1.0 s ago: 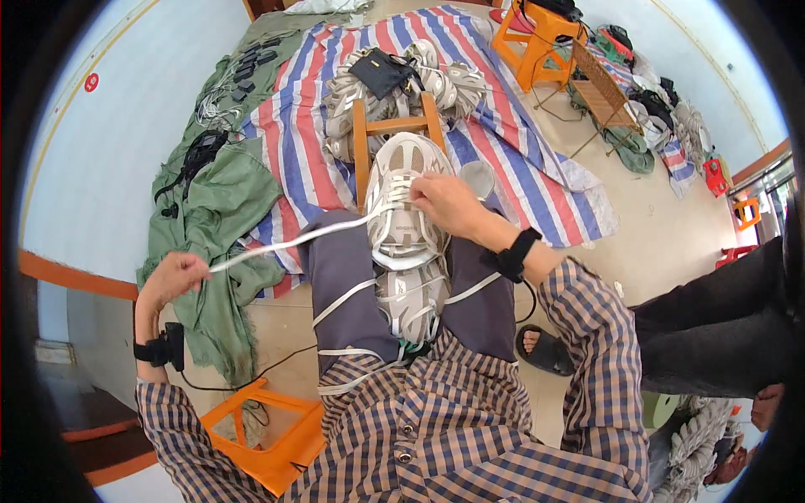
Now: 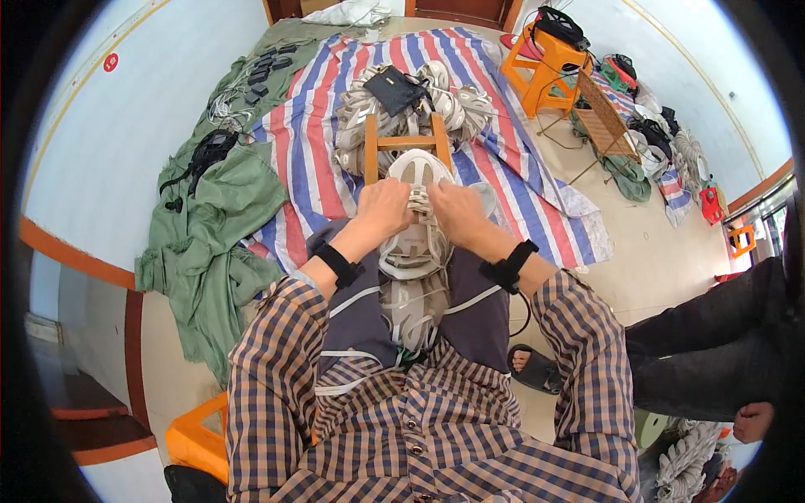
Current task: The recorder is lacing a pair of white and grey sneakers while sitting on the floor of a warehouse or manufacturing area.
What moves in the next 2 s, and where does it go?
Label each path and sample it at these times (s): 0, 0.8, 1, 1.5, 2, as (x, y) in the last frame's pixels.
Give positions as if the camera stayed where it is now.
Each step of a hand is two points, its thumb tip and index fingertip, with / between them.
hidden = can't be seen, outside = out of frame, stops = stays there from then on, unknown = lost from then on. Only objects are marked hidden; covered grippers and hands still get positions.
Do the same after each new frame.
white shoelace: (419, 201) (435, 216) (440, 209) (444, 201) (458, 191)
left hand: (402, 206)/(398, 200) (368, 218)/(372, 211) (372, 211)/(375, 210) (404, 165)/(408, 156) (389, 96)/(389, 90)
right hand: (438, 206)/(438, 198) (534, 168)/(542, 169) (534, 158)/(549, 159) (531, 160)/(540, 168) (510, 149)/(515, 154)

